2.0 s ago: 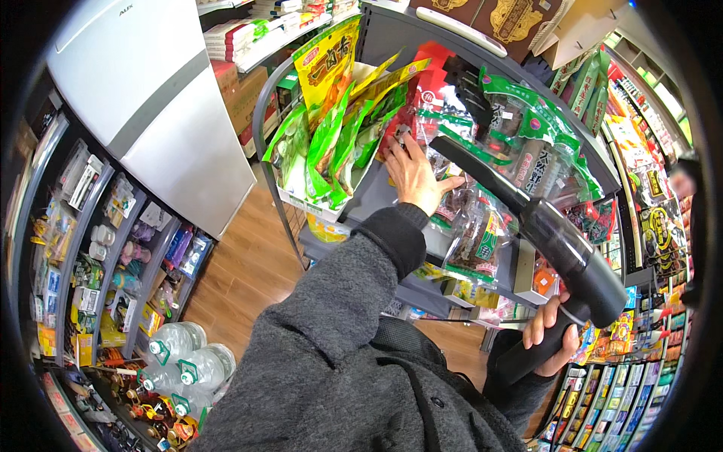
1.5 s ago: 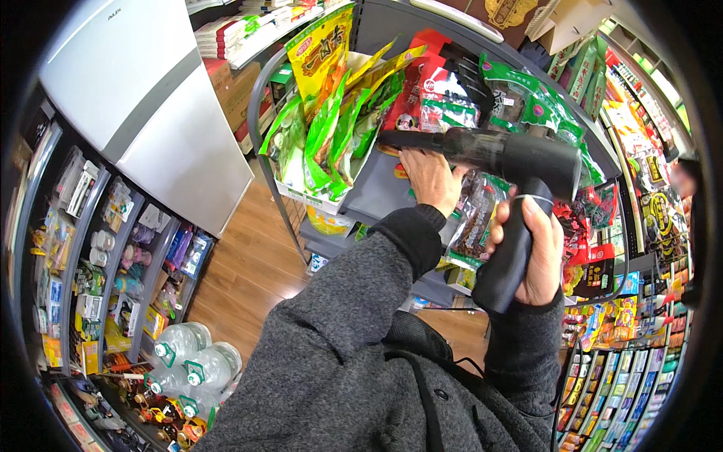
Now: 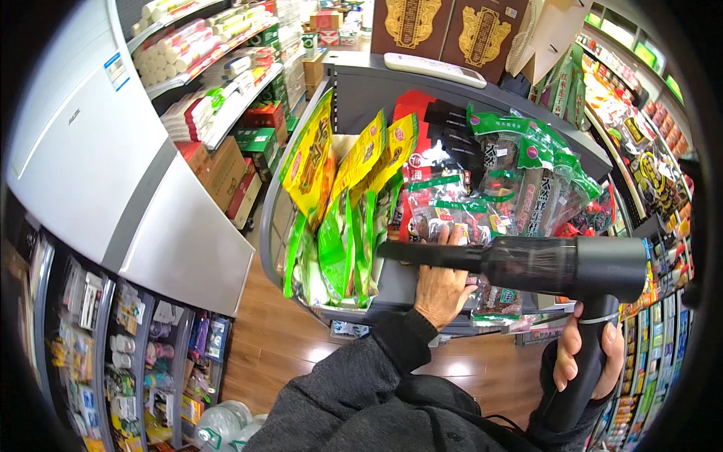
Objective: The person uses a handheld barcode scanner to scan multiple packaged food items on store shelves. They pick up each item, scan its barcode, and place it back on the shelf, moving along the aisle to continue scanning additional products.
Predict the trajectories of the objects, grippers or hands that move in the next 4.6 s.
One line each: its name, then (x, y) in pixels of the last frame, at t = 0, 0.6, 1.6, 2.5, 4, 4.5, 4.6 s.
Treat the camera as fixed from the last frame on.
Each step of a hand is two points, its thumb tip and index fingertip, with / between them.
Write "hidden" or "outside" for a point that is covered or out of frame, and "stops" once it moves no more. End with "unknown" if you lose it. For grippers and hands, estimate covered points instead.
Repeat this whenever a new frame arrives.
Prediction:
black handheld vacuum cleaner: (576, 269) (559, 229) (601, 244) (589, 240) (507, 120) (462, 128) (471, 124)
clear and green star anise packets: (441, 226) (440, 217) (445, 254) stops
yellow seasoning packets: (373, 156) (373, 156) (373, 156) (373, 156) (318, 171) (312, 169) (307, 167)
left hand: (475, 290)/(473, 248) (464, 270)/(465, 240) (491, 337)/(518, 304) (415, 232)/(444, 215) (308, 151)/(306, 146) (316, 149)/(320, 150) (312, 149)/(318, 149)
right hand: (611, 320)/(583, 306) (611, 289)/(570, 276) (630, 286)/(606, 269) (614, 280)/(593, 266) (533, 157)/(514, 168) (437, 152)/(436, 173) (446, 154)/(443, 170)

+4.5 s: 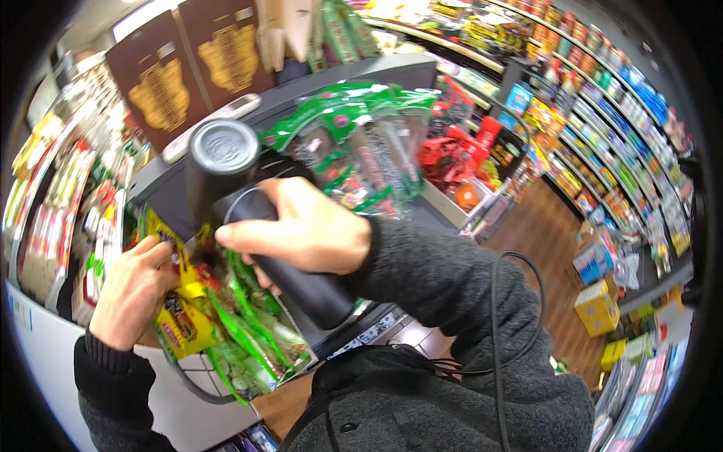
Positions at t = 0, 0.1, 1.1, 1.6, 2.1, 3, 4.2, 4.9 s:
black handheld vacuum cleaner: (232, 192) (231, 187) (588, 191) (572, 181) (574, 182) (557, 173) (564, 153) (530, 158)
yellow seasoning packets: (181, 299) (177, 302) (205, 255) (223, 228) stops
black and red packets with orange sauce: (456, 185) (456, 185) (456, 185) (442, 176) (436, 181) (426, 139) (434, 139) (435, 126)
left hand: (167, 288)/(171, 284) (165, 291)/(169, 286) (425, 240)/(425, 179) (443, 186)/(423, 162) (423, 169)/(416, 159) (411, 132)/(399, 131) (413, 129)/(401, 128) (410, 113)/(403, 117)
right hand: (225, 239)/(244, 246) (227, 240)/(244, 242) (612, 217)/(592, 210) (598, 202)/(577, 200) (600, 206)/(579, 202) (582, 195)/(563, 197) (582, 170)/(574, 181) (539, 174)/(525, 185)

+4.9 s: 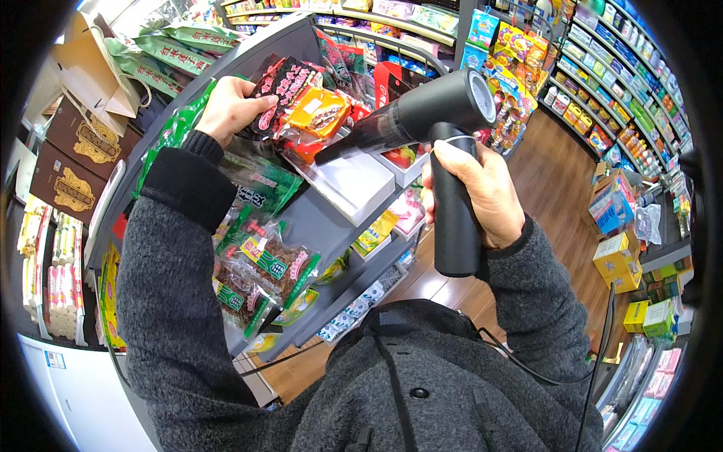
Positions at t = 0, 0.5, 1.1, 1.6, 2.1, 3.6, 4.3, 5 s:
black handheld vacuum cleaner: (427, 116) (507, 134) (586, 189) (593, 170) (590, 147) (584, 128) (563, 149) (477, 112)
black and red packets with orange sauce: (303, 104) (340, 157) (354, 158) stops
red and black seasoning pouches: (398, 90) (398, 90) (398, 90) (398, 90) (414, 122) (399, 119) (407, 103) (407, 103)
clear and red spice packets: (342, 66) (342, 66) (342, 66) (342, 66) (342, 66) (342, 66) (356, 107) (350, 87)
left hand: (275, 99)/(268, 106) (313, 140)/(301, 134) (338, 141)/(343, 117) (380, 117)/(435, 80) (397, 113)/(405, 109) (393, 94)/(406, 82) (343, 122)/(347, 118) (314, 73)/(325, 72)
right hand: (441, 145)/(433, 160) (538, 174)/(518, 179) (620, 249)/(588, 225) (626, 217)/(597, 198) (628, 191)/(595, 176) (634, 174)/(603, 163) (608, 206)/(568, 174) (491, 160)/(481, 146)

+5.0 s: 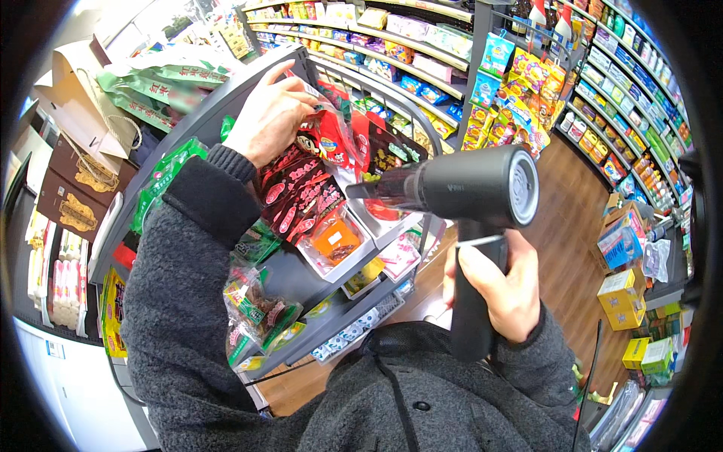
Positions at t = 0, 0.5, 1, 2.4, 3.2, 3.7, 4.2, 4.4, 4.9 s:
black handheld vacuum cleaner: (458, 189) (452, 192) (445, 206) (602, 246) (574, 158) (459, 69) (367, 67) (347, 74) (321, 76)
clear and red spice packets: (337, 133) (337, 140) (342, 148) (304, 121) (304, 121) (304, 121) hidden hidden hidden
left hand: (298, 120)/(310, 117) (303, 133)/(314, 130) (304, 145)/(318, 138) (430, 287)/(449, 271) (506, 251)/(507, 241) (463, 205)/(459, 201) (440, 194)/(433, 195) (426, 187)/(419, 186) (410, 164)/(401, 166)
right hand: (460, 253)/(458, 226) (455, 251)/(455, 229) (453, 265)/(457, 253) (620, 274)/(601, 267) (591, 176)/(577, 175) (480, 75)/(469, 81) (383, 67)/(377, 77) (364, 73)/(361, 83) (337, 69)/(334, 80)

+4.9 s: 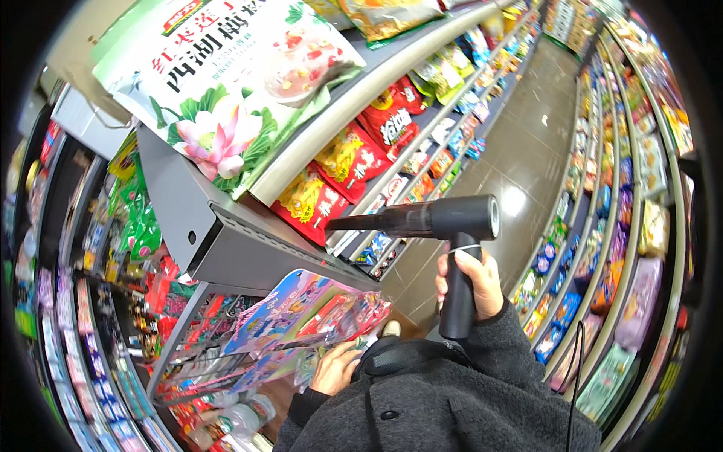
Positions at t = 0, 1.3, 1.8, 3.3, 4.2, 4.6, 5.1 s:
black handheld vacuum cleaner: (444, 220) (508, 142) (522, 117) (516, 97) (513, 103) (502, 99) (495, 103)
small red snack bag: (407, 96) (407, 96) (407, 96) (382, 94) (385, 104) stops
large red snack bag: (387, 122) (387, 122) (382, 121) (374, 131) stops
left hand: (358, 363)/(359, 352) (382, 216)/(359, 191) (407, 146)/(417, 126) (391, 122)/(397, 113) (376, 121)/(392, 110) (366, 128)/(377, 109) (372, 130)/(390, 104)
right hand: (459, 252)/(448, 247) (526, 161)/(512, 163) (540, 132)/(526, 136) (526, 109)/(518, 115) (521, 116)/(511, 120) (509, 112)/(502, 121) (508, 115)/(498, 122)

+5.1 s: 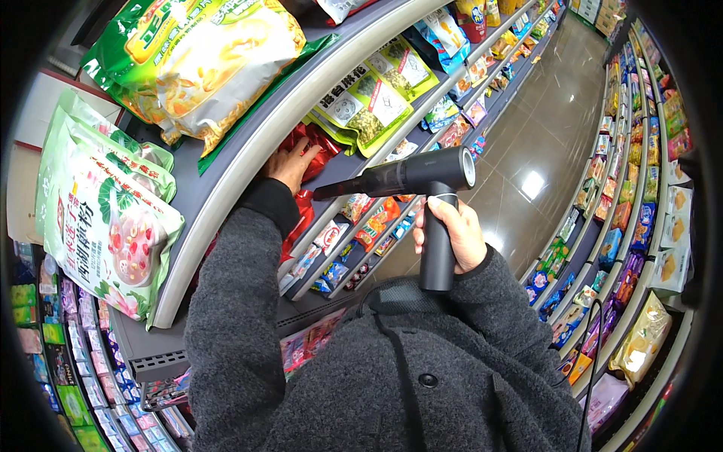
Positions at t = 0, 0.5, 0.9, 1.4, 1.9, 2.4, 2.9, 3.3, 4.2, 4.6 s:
black handheld vacuum cleaner: (421, 175) (452, 161) (465, 141) (475, 138) (545, 141) (526, 112) (493, 90) (492, 84) (502, 84) (534, 82)
lime green snack bag: (359, 110) (359, 110) (359, 110) (359, 110) (359, 110) (354, 108) (366, 126) (357, 125) (366, 124) (349, 93)
left hand: (296, 182)/(316, 147) (289, 245)/(278, 240) (289, 253)/(276, 244) (302, 256)/(294, 248) (393, 155)/(404, 127) (354, 134)/(375, 119) (350, 144)/(368, 113) (340, 154)/(358, 123) (371, 142)/(377, 121) (410, 94)/(431, 78)
right hand: (435, 199)/(424, 203) (470, 181)/(458, 185) (480, 165)/(471, 170) (492, 158)/(482, 164) (557, 162)/(542, 162) (543, 134)/(527, 136) (512, 107)/(499, 113) (510, 98)/(496, 105) (521, 94)/(511, 105) (550, 94)/(538, 102)

